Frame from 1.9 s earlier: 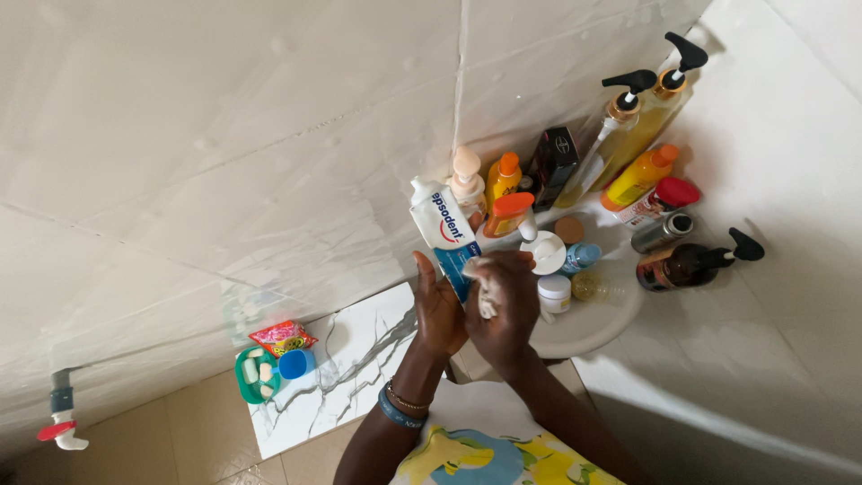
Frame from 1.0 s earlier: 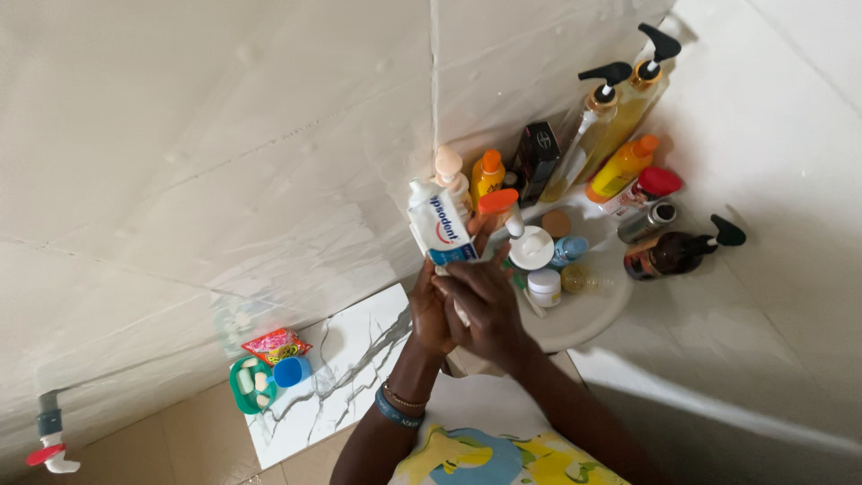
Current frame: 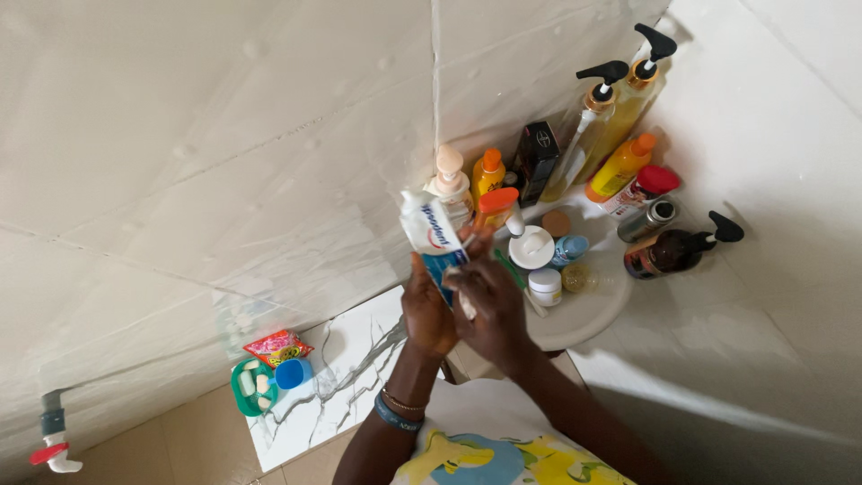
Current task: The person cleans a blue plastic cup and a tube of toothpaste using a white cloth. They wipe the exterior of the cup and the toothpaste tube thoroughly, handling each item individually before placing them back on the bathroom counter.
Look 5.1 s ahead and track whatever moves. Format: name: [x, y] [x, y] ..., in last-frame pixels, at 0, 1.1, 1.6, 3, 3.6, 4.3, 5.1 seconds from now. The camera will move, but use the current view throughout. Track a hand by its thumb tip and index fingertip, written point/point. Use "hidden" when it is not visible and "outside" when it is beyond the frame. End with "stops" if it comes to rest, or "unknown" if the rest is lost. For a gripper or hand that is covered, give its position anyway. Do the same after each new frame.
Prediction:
white and blue Pepsodent toothpaste tube: [442, 251] [452, 250] [454, 249] [467, 275] [463, 290] [448, 286] [452, 291]
white cloth: [465, 299] [467, 277] [471, 280] [497, 268] [489, 281] [471, 300] [476, 281]
left hand: [411, 252]/[468, 230] [429, 250]/[471, 235] [436, 255]/[481, 241] [452, 268]/[470, 253] [453, 262]/[455, 250] [438, 264]/[447, 268] [445, 272]/[445, 270]
right hand: [457, 291]/[452, 278] [461, 267]/[454, 249] [459, 267]/[458, 254] [481, 247]/[485, 235] [475, 270]/[473, 262] [452, 300]/[454, 286] [448, 274]/[447, 266]

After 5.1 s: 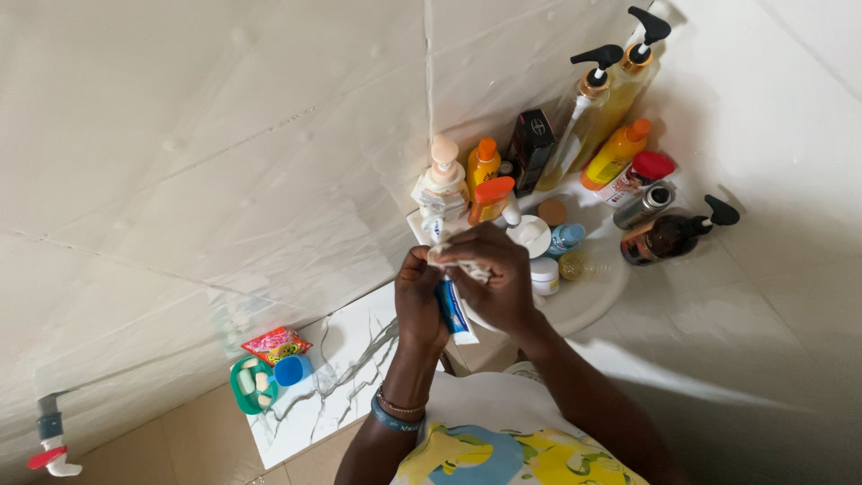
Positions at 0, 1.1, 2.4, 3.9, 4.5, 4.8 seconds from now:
white and blue Pepsodent toothpaste tube: [447, 280] [408, 267] [433, 240] [423, 247] [429, 253] [432, 245]
white cloth: [470, 269] [472, 322] [494, 311] [488, 312] [495, 298] [453, 322]
left hand: [439, 261]/[439, 259] [396, 243]/[387, 256] [465, 278]/[442, 242] [452, 280]/[439, 245] [426, 256]/[432, 248] [431, 255]/[438, 250]
right hand: [441, 263]/[440, 255] [445, 314]/[450, 308] [464, 297]/[474, 296] [461, 302]/[465, 295] [516, 279]/[517, 268] [429, 343]/[442, 296]

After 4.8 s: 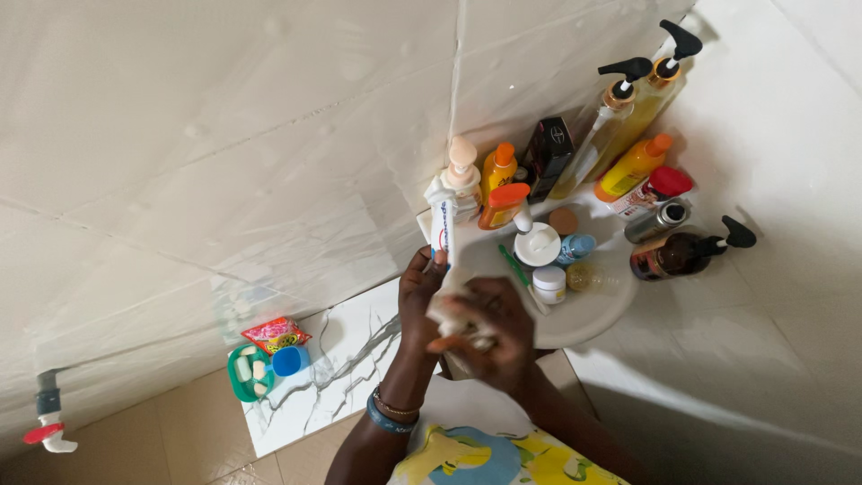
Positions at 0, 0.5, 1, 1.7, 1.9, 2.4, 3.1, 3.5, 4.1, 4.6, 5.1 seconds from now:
white and blue Pepsodent toothpaste tube: [442, 245] [459, 251] [433, 250] [478, 257] [480, 260] [474, 265] [495, 281] [486, 286] [461, 251] [460, 274] [457, 274]
white cloth: [461, 323] [462, 303] [458, 331] [508, 303] [501, 306] [511, 293] [535, 268] [507, 280] [449, 276] [470, 260] [478, 257]
left hand: [440, 255]/[448, 251] [453, 271]/[465, 249] [420, 242]/[437, 246] [470, 272]/[476, 251] [483, 280]/[477, 243] [482, 279]/[474, 243] [506, 291]/[500, 269] [492, 294]/[488, 253] [470, 296]/[475, 265] [451, 315]/[476, 252] [444, 310]/[471, 246]
right hand: [435, 342]/[452, 296] [449, 289]/[450, 275] [441, 326]/[439, 317] [492, 260]/[488, 258] [488, 271]/[485, 264] [508, 272]/[509, 269] [517, 251]/[527, 241] [521, 273]/[522, 256] [457, 291]/[452, 269] [461, 260]/[467, 240] [465, 243]/[472, 234]

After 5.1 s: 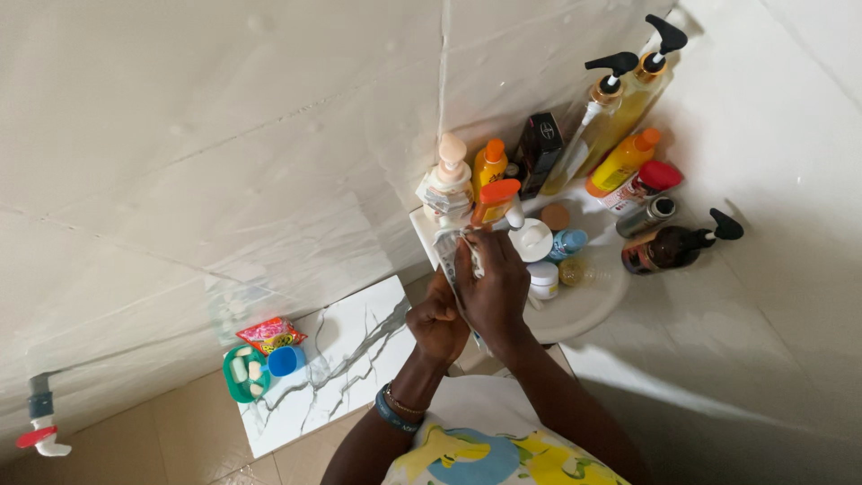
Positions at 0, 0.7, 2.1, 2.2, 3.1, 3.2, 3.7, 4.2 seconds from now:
white and blue Pepsodent toothpaste tube: [454, 276] [465, 286] [449, 274] [442, 278] [432, 275] [435, 281] [429, 270] [424, 275]
white cloth: [474, 259] [470, 259] [490, 253] [475, 255] [436, 272] [446, 252] [431, 297] [443, 278]
left hand: [442, 312]/[467, 248] [442, 264]/[480, 246] [413, 246]/[457, 221] [412, 246]/[452, 223] [399, 255]/[453, 228] [404, 252]/[457, 231] [382, 251]/[449, 222] [400, 250]/[445, 223]
right hand: [462, 245]/[468, 236] [467, 264]/[469, 252] [451, 254]/[493, 248] [437, 250]/[475, 244] [440, 302]/[421, 281] [447, 286]/[429, 265] [431, 317]/[416, 297] [436, 298]/[428, 276]

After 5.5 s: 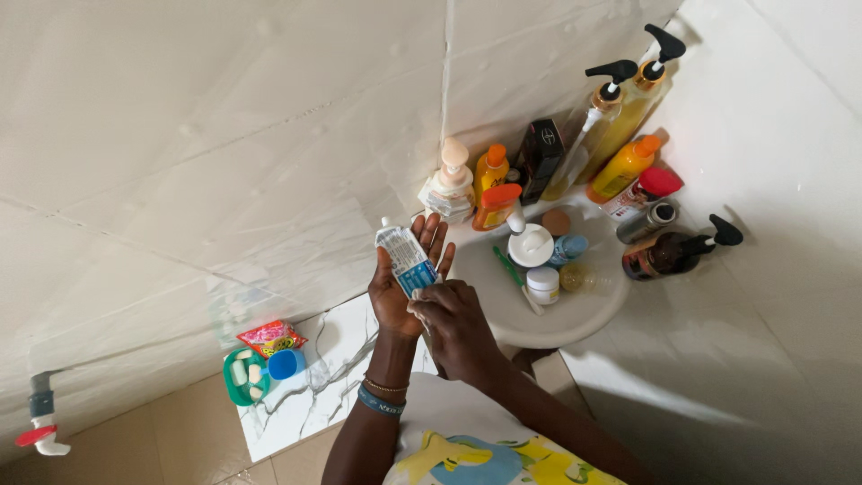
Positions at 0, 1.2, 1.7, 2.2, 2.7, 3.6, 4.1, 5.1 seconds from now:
white and blue Pepsodent toothpaste tube: [412, 268] [402, 270] [422, 279] [466, 300] [467, 306] [474, 284] [469, 288] [484, 327]
white cloth: [422, 318] [424, 325] [477, 279] [500, 271] [500, 280] [505, 289] [497, 320] [534, 338]
left hand: [378, 245]/[422, 217] [365, 249]/[399, 218] [424, 258]/[436, 236] [476, 297]/[486, 296] [474, 285]/[491, 289] [485, 294]/[485, 295] [468, 300]/[473, 267] [485, 342]/[495, 314]
right hand: [427, 319]/[412, 303] [425, 331]/[420, 321] [463, 282]/[464, 268] [478, 266]/[492, 262] [478, 274]/[489, 262] [502, 268]/[514, 264] [478, 304]/[478, 289] [505, 318]/[504, 310]

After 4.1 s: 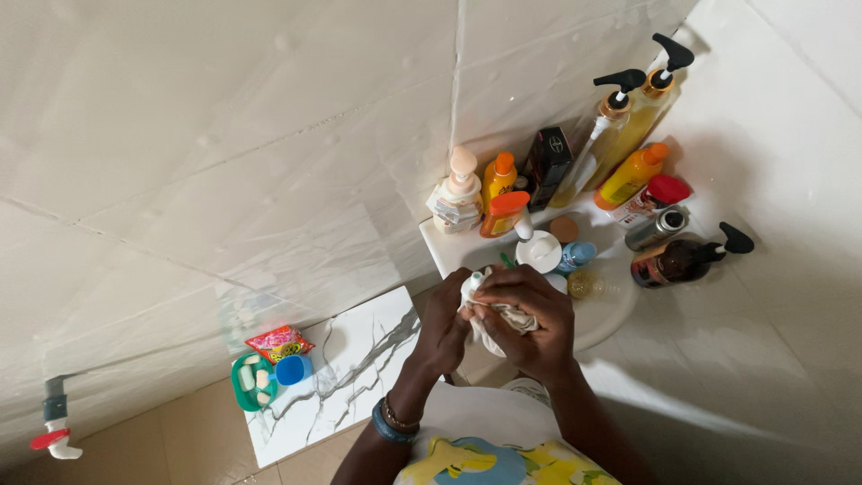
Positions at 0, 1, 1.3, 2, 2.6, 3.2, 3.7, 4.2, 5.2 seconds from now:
white and blue Pepsodent toothpaste tube: [473, 291] [489, 331] [496, 340] [480, 327] [451, 327] [427, 431] [384, 484] outside [377, 367]
white cloth: [501, 323] [538, 341] [547, 319] [557, 306] [503, 369] [486, 469] outside outside [396, 385]
left hand: [473, 303]/[477, 270] [489, 345]/[499, 318] [502, 364]/[498, 334] [501, 354]/[493, 288] [448, 294]/[442, 288] [412, 405]/[403, 376] outside outside [374, 381]/[374, 374]
right hand: [482, 308]/[482, 292] [509, 321]/[508, 313] [513, 330]/[510, 322] [532, 284]/[531, 270] [467, 354]/[475, 333] [453, 447]/[458, 436] outside outside [382, 363]/[384, 361]

